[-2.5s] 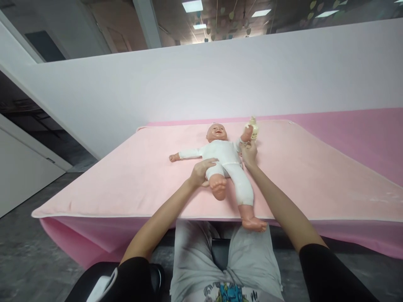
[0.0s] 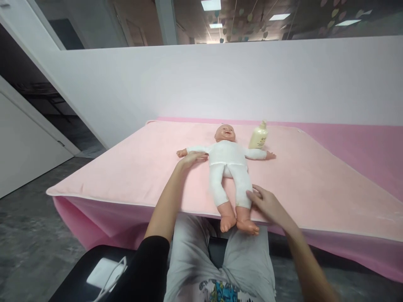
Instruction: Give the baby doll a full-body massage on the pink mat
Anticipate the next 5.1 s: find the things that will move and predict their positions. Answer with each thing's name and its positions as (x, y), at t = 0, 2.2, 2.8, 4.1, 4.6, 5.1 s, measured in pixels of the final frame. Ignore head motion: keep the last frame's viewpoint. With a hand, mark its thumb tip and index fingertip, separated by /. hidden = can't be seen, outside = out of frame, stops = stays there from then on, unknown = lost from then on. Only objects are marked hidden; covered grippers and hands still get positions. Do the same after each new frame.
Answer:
right hand: (245, 190)/(247, 189) (255, 202)/(276, 188) (239, 160)/(234, 156) (244, 172)/(239, 170) (256, 205)/(251, 200) (256, 210)/(251, 206)

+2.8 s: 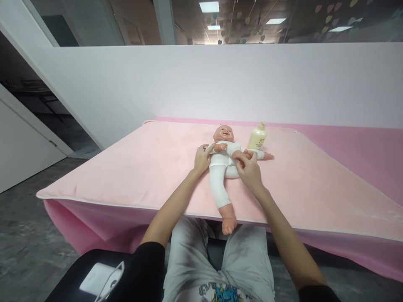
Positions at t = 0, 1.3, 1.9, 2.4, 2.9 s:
left hand: (208, 155)/(215, 145) (202, 149)/(197, 139) (197, 149)/(194, 146) unknown
right hand: (238, 161)/(233, 158) (244, 174)/(239, 171) (256, 207)/(251, 201) (256, 212)/(251, 208) (254, 210)/(249, 206)

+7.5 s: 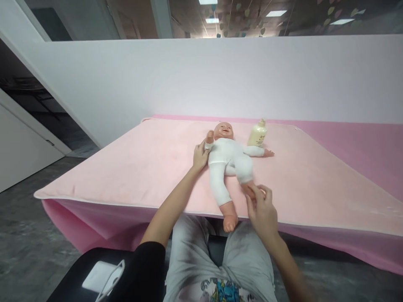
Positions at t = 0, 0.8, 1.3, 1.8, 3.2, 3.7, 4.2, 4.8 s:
left hand: (208, 149)/(206, 139) (205, 150)/(204, 139) (209, 153)/(214, 143) (202, 148)/(200, 142) (209, 152)/(210, 140) (206, 146)/(203, 138) (211, 148)/(208, 138) (197, 144)/(192, 142)
right hand: (249, 196)/(248, 187) (250, 191)/(256, 178) (249, 173)/(250, 162) (257, 213)/(267, 207) (246, 194)/(247, 183) (251, 208)/(257, 197) (254, 190)/(259, 180) (258, 213)/(260, 203)

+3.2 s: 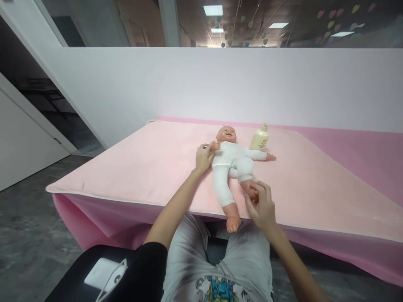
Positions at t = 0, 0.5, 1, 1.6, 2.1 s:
left hand: (212, 153)/(214, 143) (210, 147)/(206, 140) (215, 150)/(212, 140) (200, 145)/(196, 144) (213, 149)/(210, 140)
right hand: (249, 194)/(250, 184) (252, 208)/(258, 198) (256, 191)/(260, 181) (259, 213)/(262, 203) (261, 186)/(265, 178)

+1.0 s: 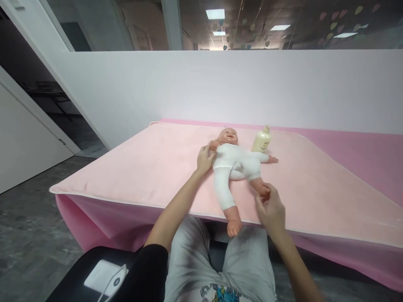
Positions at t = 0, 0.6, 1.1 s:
left hand: (216, 153)/(214, 143) (202, 148)/(198, 146) (215, 152)/(212, 142)
right hand: (258, 195)/(263, 185) (262, 217)/(265, 208) (264, 190)/(268, 181)

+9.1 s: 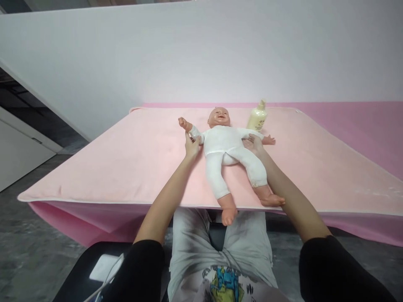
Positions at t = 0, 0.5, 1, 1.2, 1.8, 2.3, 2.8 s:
right hand: (248, 134)/(245, 133) (261, 131)/(258, 131) (247, 131)/(255, 118) (238, 136)/(235, 125) (243, 136)/(247, 131) (259, 133)/(261, 130) (264, 133)/(263, 131)

